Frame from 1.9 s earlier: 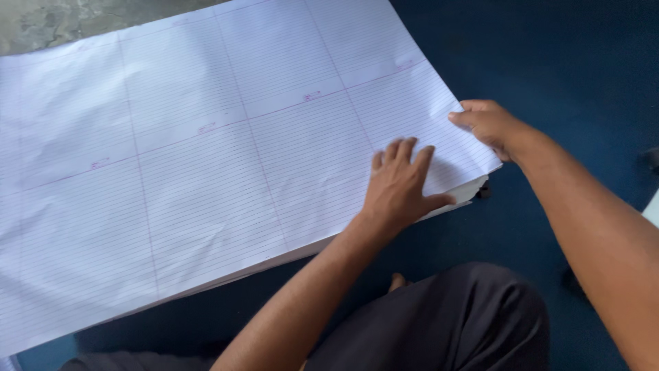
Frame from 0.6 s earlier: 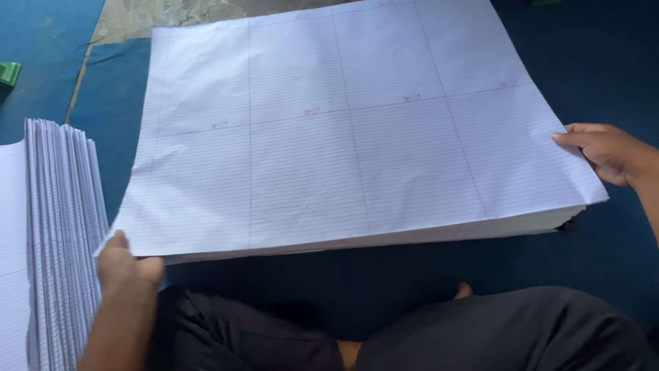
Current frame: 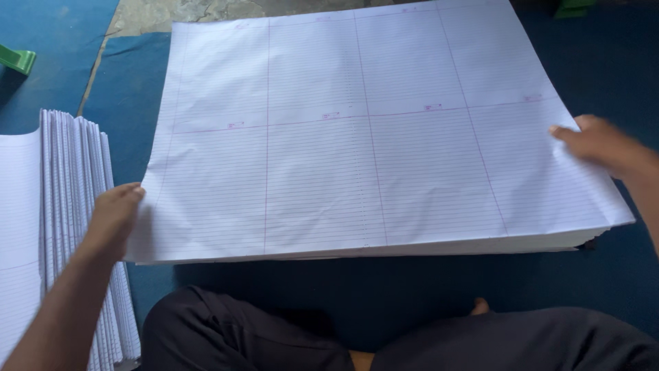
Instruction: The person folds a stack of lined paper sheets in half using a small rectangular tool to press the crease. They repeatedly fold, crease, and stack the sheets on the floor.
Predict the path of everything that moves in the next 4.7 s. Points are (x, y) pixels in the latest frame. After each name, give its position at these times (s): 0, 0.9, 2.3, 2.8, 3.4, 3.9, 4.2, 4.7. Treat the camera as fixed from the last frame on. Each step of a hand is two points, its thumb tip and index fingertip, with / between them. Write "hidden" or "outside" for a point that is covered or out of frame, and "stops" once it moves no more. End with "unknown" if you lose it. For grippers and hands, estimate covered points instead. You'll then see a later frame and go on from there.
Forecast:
bunch of large lined paper sheets: (369, 124) (375, 122) (355, 115) (356, 113) (362, 114) (347, 111) stops
left hand: (138, 190)/(140, 187) (156, 172)/(153, 176) (236, 151)/(250, 140) (286, 123)/(280, 139) (278, 130)/(272, 128) (245, 123)/(245, 123) stops
right hand: (554, 132)/(576, 131) (581, 123)/(583, 132) (352, 136)/(359, 137) (298, 153)/(307, 157) (285, 147)/(295, 143) (402, 97)/(428, 60) (402, 101)/(427, 65) (418, 90)/(429, 71)

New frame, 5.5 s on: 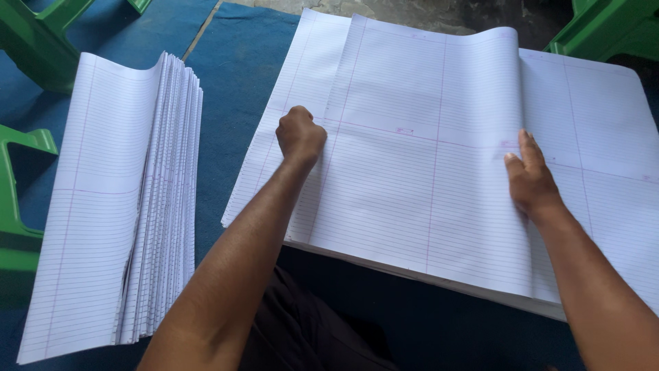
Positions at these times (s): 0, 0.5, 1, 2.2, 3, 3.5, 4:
bunch of large lined paper sheets: (422, 144) (417, 148) (400, 149) (370, 144) (379, 140) (383, 140) (388, 140)
dark brown rectangular creasing tool: hidden hidden hidden (625, 314) (594, 179) (464, 190) (485, 167)
left hand: (315, 133)/(311, 124) (325, 133)/(327, 140) (351, 161)/(350, 118) (328, 156)/(345, 121) (358, 170)/(349, 117) (365, 169)/(353, 117) (368, 175)/(355, 120)
right hand: (509, 153)/(524, 129) (489, 165)/(494, 143) (535, 167)/(537, 153) (606, 301)/(620, 292) (595, 189)/(605, 166) (472, 207)/(450, 188) (492, 182)/(476, 171)

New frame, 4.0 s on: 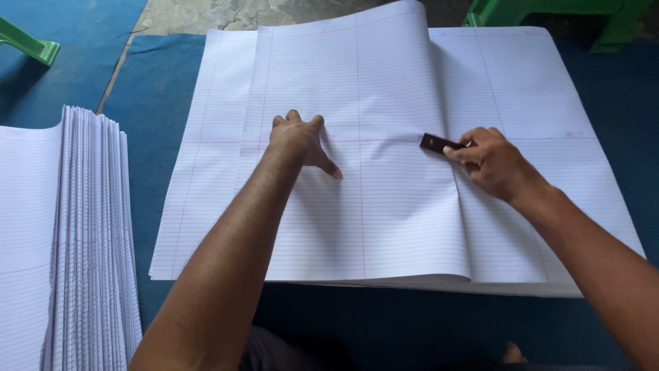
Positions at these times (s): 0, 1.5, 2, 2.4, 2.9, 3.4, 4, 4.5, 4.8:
bunch of large lined paper sheets: (352, 142) (358, 161) (354, 155) (348, 145) (342, 139) (340, 135) (340, 131) (343, 129) (346, 129)
dark brown rectangular creasing tool: (453, 150) (432, 36) (422, 56) (417, 91) (417, 143) (430, 198) (440, 243) (440, 250) (462, 198)
left hand: (339, 181)/(316, 127) (342, 205)/(319, 144) (342, 192)/(318, 131) (334, 180)/(313, 124) (333, 170)/(311, 117) (330, 167)/(308, 115) (333, 164)/(307, 117) (336, 159)/(309, 112) (339, 159)/(311, 112)
right hand: (463, 164)/(445, 156) (443, 58)/(438, 47) (449, 80)/(435, 65) (442, 108)/(429, 96) (448, 157)/(428, 142) (456, 208)/(434, 194) (458, 246)/(439, 237) (464, 249)/(442, 239) (484, 206)/(472, 191)

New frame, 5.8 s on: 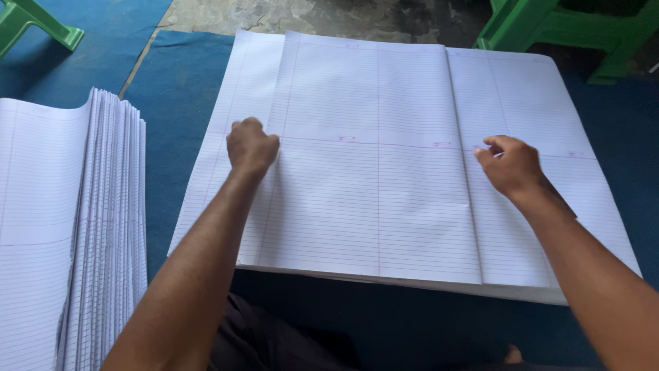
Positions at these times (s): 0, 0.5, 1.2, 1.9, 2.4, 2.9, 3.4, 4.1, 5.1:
bunch of large lined paper sheets: (366, 149) (374, 151) (373, 146) (358, 145) (352, 145) stops
left hand: (276, 140)/(266, 140) (278, 148)/(273, 142) (297, 148)/(288, 142) (303, 147)/(297, 142) (308, 141)/(300, 140) (310, 142)/(304, 140) (309, 142)/(303, 140) (307, 141)/(304, 141) (300, 139)/(302, 118)
right hand: (479, 153)/(489, 143) (459, 143)/(466, 140) (423, 106)/(418, 123) (386, 156)/(403, 121) (366, 157)/(386, 123) (358, 162)/(378, 125) (356, 166)/(376, 127) (354, 169)/(373, 128) (349, 169)/(367, 130)

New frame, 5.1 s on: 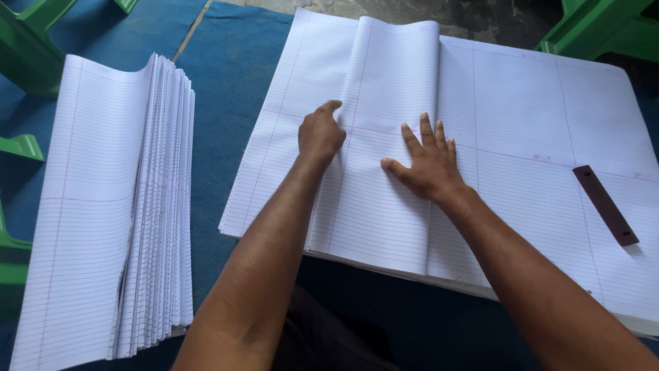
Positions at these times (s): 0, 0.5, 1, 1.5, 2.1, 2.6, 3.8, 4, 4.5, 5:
bunch of large lined paper sheets: (385, 140) (379, 135) (374, 134) (372, 135) (374, 137) (375, 140) (374, 155) stops
dark brown rectangular creasing tool: (605, 205) (605, 205) (589, 205) (565, 189) (422, 149) (417, 164) (426, 89) (428, 79) (429, 58) (431, 54)
left hand: (335, 127)/(339, 106) (339, 124)/(345, 131) (345, 144)/(346, 128) (357, 163)/(360, 111) (358, 165)/(360, 114) (359, 168)/(357, 122) (357, 182)/(356, 132) (357, 185)/(355, 137) (355, 191)/(353, 143) (354, 188)/(356, 132)
right hand: (382, 163)/(404, 126) (451, 144)/(463, 121) (570, 198)/(602, 165) (568, 204)/(576, 168) (438, 166)/(412, 147) (432, 176)/(406, 171) (426, 109)/(418, 98) (424, 101)/(421, 89) (430, 77)/(427, 67) (443, 75)/(432, 56)

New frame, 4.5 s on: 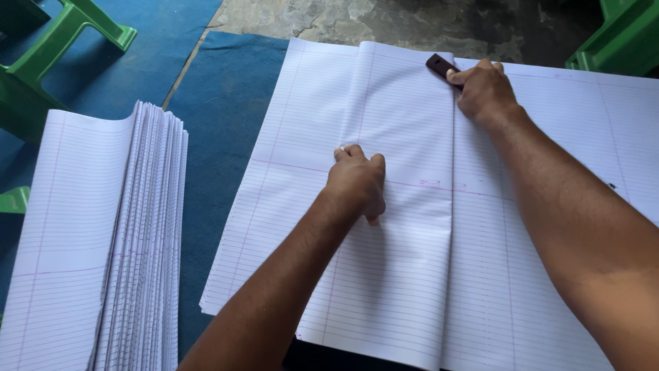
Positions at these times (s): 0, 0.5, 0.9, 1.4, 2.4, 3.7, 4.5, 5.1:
bunch of large lined paper sheets: (395, 188) (394, 186) (389, 176) (384, 162) (379, 150) (366, 147) (350, 147) (341, 145)
dark brown rectangular creasing tool: (453, 76) (456, 70) (446, 94) (436, 135) (407, 228) (470, 233) outside outside
left hand: (373, 223)/(369, 168) (371, 219)/(372, 156) (371, 207)/(368, 154) (368, 191)/(366, 139) (363, 179)/(364, 129) (346, 177)/(363, 159) (400, 196)/(383, 167) (385, 190)/(388, 156)
right hand: (453, 90)/(450, 79) (469, 86)/(455, 66) (456, 115)/(443, 93) (451, 147)/(431, 131) (428, 235)/(405, 230) (488, 250)/(467, 229) outside outside

